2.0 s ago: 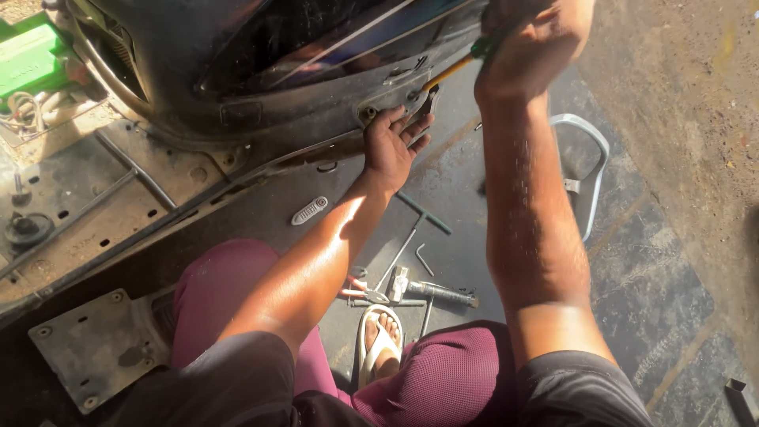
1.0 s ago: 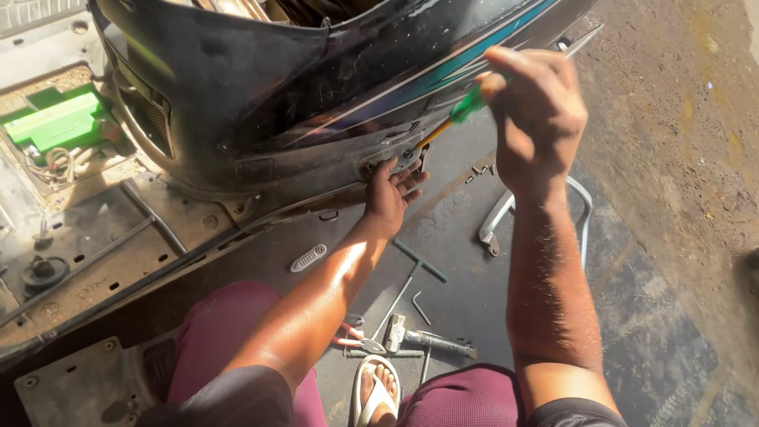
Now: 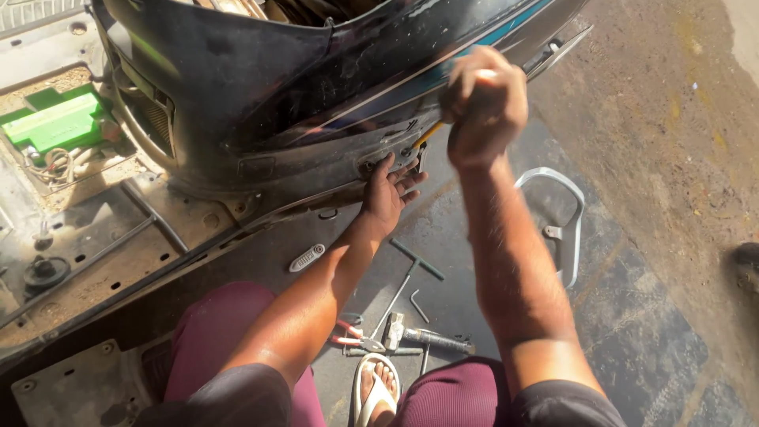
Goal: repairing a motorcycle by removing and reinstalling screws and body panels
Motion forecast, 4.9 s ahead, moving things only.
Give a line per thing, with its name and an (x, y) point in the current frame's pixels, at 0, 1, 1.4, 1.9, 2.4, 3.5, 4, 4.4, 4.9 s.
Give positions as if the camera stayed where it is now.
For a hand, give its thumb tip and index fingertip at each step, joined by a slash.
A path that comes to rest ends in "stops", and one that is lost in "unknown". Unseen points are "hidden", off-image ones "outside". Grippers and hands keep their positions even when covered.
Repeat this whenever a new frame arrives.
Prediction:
green-handled screwdriver with yellow shaft: (435, 128) (447, 131) (450, 127) (456, 122) (456, 122) (458, 124) (461, 113) (454, 112) (480, 121)
right hand: (503, 69)/(478, 86) (505, 82)/(486, 108) (525, 61)/(501, 89) (537, 61)/(512, 73) (545, 59)/(512, 78) (510, 94)/(491, 79) (496, 80)/(511, 42) (485, 85)/(504, 43) (526, 86)/(535, 59)

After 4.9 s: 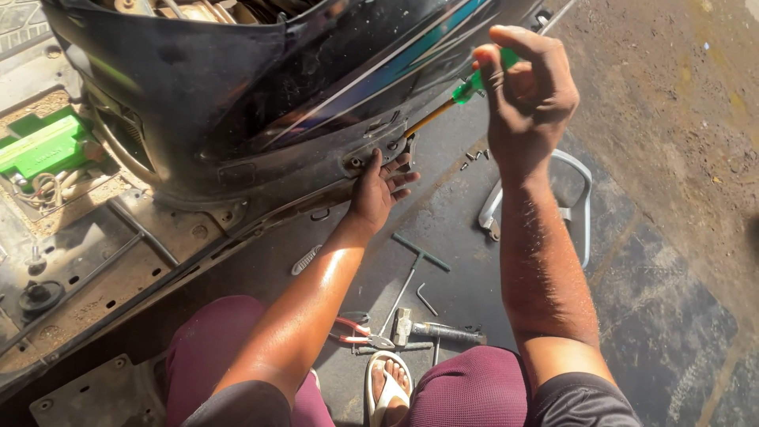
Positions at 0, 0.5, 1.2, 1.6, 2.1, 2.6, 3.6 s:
green-handled screwdriver with yellow shaft: (453, 102) (493, 106) (465, 141) (501, 161) (383, 284) stops
black scooter body panel with blue stripes: (291, 88) (291, 88) (291, 88) (291, 88) (291, 88) (304, 111) (330, 48)
left hand: (376, 151)/(404, 154) (380, 157)/(394, 154) (403, 163)/(397, 159) (407, 165)/(402, 155) (389, 282)/(382, 255) (216, 153)/(106, 146) (121, 170)/(125, 170)
right hand: (492, 60)/(500, 31) (545, 71)/(558, 59) (515, 119)/(519, 115) (550, 148)/(553, 143) (431, 174)/(425, 168) (415, 149)/(405, 141) (395, 153)/(399, 145)

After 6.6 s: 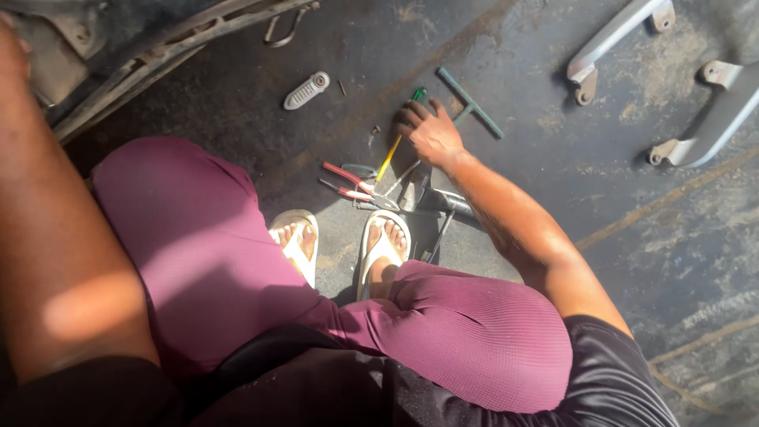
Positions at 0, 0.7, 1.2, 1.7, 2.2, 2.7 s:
green-handled screwdriver with yellow shaft: (397, 141) (450, 125) (378, 176) (326, 187) (376, 168) (379, 152)
red-handled pliers: (359, 190) (359, 190) (359, 190) (359, 190) (372, 203) (373, 168)
right hand: (423, 133)/(407, 120) (476, 138)/(465, 122) (405, 191)/(393, 168) (379, 203)/(381, 192) (407, 190)/(402, 183) (472, 153)/(477, 154)

